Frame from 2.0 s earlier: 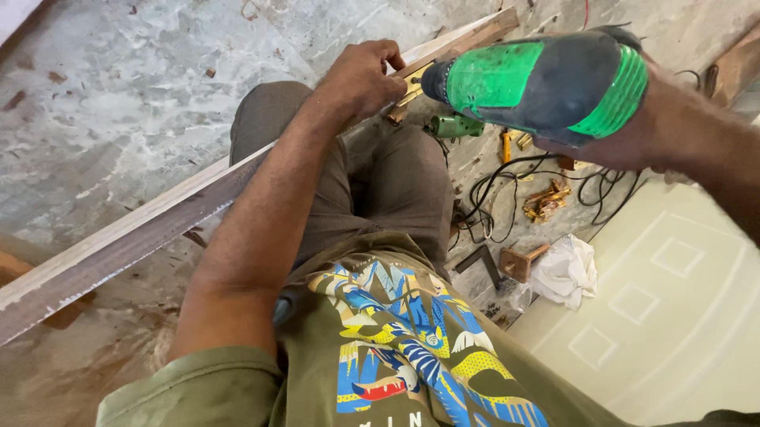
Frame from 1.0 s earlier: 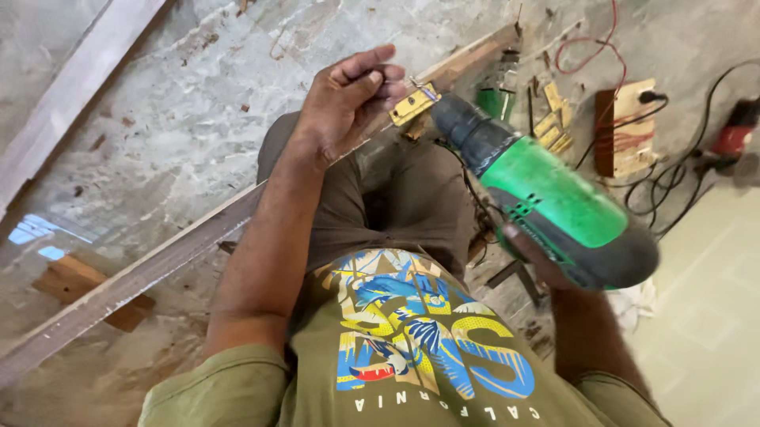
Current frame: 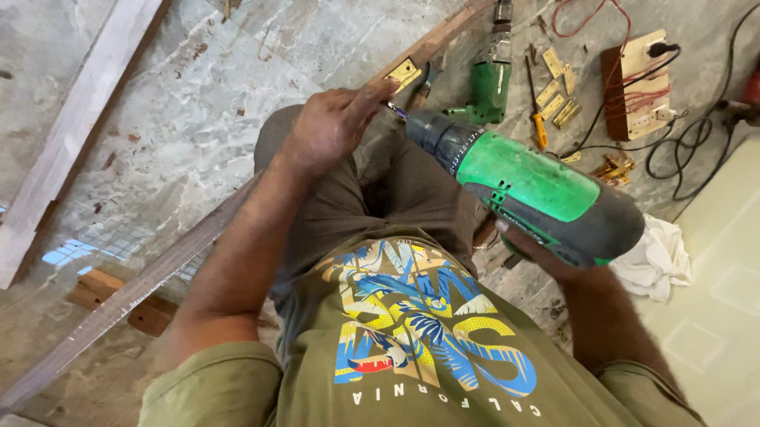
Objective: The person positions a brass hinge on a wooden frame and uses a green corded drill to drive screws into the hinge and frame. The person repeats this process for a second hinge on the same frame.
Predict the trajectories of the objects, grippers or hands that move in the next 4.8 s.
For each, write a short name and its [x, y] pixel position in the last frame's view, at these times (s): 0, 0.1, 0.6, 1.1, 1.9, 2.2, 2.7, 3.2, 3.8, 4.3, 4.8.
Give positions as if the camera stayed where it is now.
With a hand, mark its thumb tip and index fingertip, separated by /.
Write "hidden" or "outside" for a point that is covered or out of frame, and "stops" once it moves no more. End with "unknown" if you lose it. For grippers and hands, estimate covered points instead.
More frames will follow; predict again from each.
green and black corded drill: [531, 190] [541, 185] [566, 71] [540, 58] [598, 49] [601, 79] [588, 101] [613, 88] [587, 78] [557, 43] [569, 33]
long wooden frame: [226, 213] [226, 213] [336, 126] [339, 124] [318, 142] [331, 138] [339, 135] [339, 131] [348, 128] [349, 131] [214, 239]
brass hinge: [403, 76] [403, 76] [400, 85] [395, 88] [394, 85] [398, 89] [402, 87] [404, 85] [406, 90] [410, 85] [421, 84]
small metal screw: [388, 104] [390, 112] [427, 66] [418, 73] hidden hidden hidden [425, 55] [417, 73] [410, 71] [408, 74]
left hand: [374, 111]/[394, 81] [378, 116]/[400, 84] [420, 61]/[443, 39] [409, 65]/[437, 47] unknown
right hand: [509, 228]/[515, 190] [520, 224]/[529, 180] [540, 125]/[534, 102] [538, 89]/[525, 64] [572, 102]/[573, 64] [574, 136]/[576, 97] [555, 150]/[554, 119] [569, 146]/[570, 109] [564, 139]/[561, 104] [535, 97]/[532, 82] [548, 99]/[565, 103]

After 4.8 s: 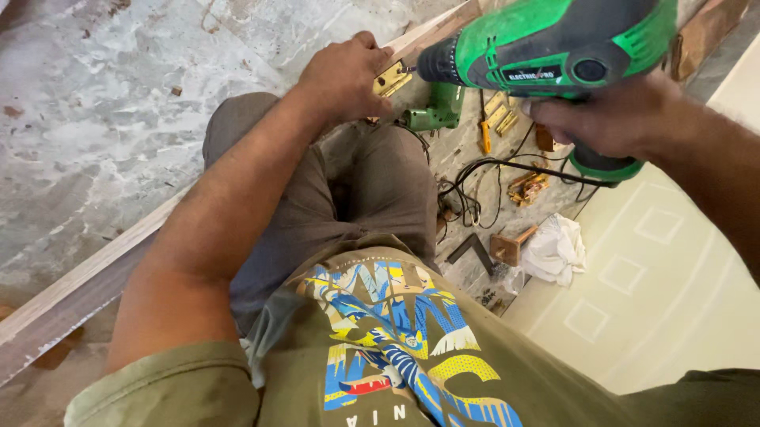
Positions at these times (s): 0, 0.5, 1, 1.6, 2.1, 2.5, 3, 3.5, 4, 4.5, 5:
green and black corded drill: [552, 53] [557, 58] [557, 41] [579, 69] [555, 67] [549, 57] [567, 61] [568, 63] [538, 75] [554, 51] [569, 60]
long wooden frame: [142, 243] [146, 235] [155, 232] [152, 239] [165, 230] [170, 226] [169, 226] [173, 222] [176, 218] [181, 217] [174, 225]
left hand: [383, 107]/[388, 51] [384, 109]/[389, 50] [383, 111]/[386, 49] [387, 111]/[385, 58] [391, 110]/[389, 63] [393, 111]/[390, 63] [396, 108]/[393, 65] [393, 109]/[391, 65] [399, 107]/[394, 69] [401, 104]/[392, 68] [407, 105]/[398, 70]
right hand: [528, 113]/[541, 118] [532, 115]/[531, 106] [536, 99]/[521, 67] [546, 127]/[541, 107] [533, 127]/[531, 113] [531, 114]/[535, 102] [536, 121]/[536, 99] [538, 122]/[536, 103] [527, 119]/[528, 76] [535, 120]/[525, 100] [543, 121]/[532, 104]

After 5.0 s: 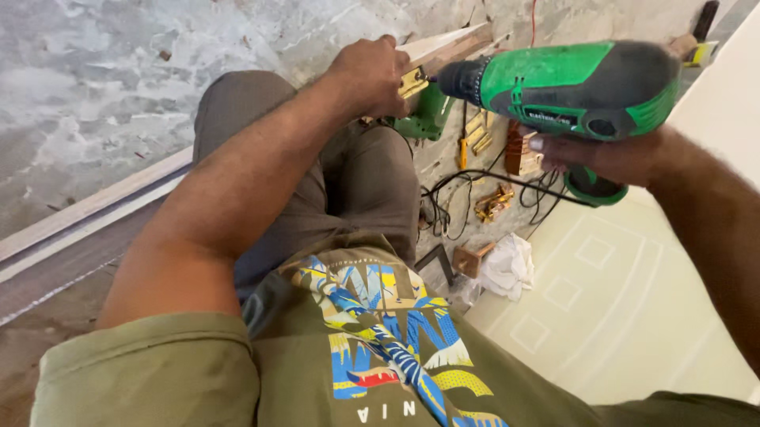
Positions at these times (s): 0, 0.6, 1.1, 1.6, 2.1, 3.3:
green and black corded drill: [564, 90] [551, 100] [533, 120] [571, 167] [446, 238] [486, 183]
long wooden frame: [154, 196] [171, 179] [156, 195] [321, 159] [321, 159] [355, 105]
left hand: [402, 108]/[397, 72] [399, 119]/[393, 80] [398, 114]/[396, 79] outside [335, 118]/[343, 102] [219, 101]/[225, 73]
right hand: [534, 142]/[525, 125] [533, 145]/[515, 108] [568, 132]/[524, 76] [536, 196]/[551, 165] [413, 257]/[414, 239] [460, 206]/[440, 187]

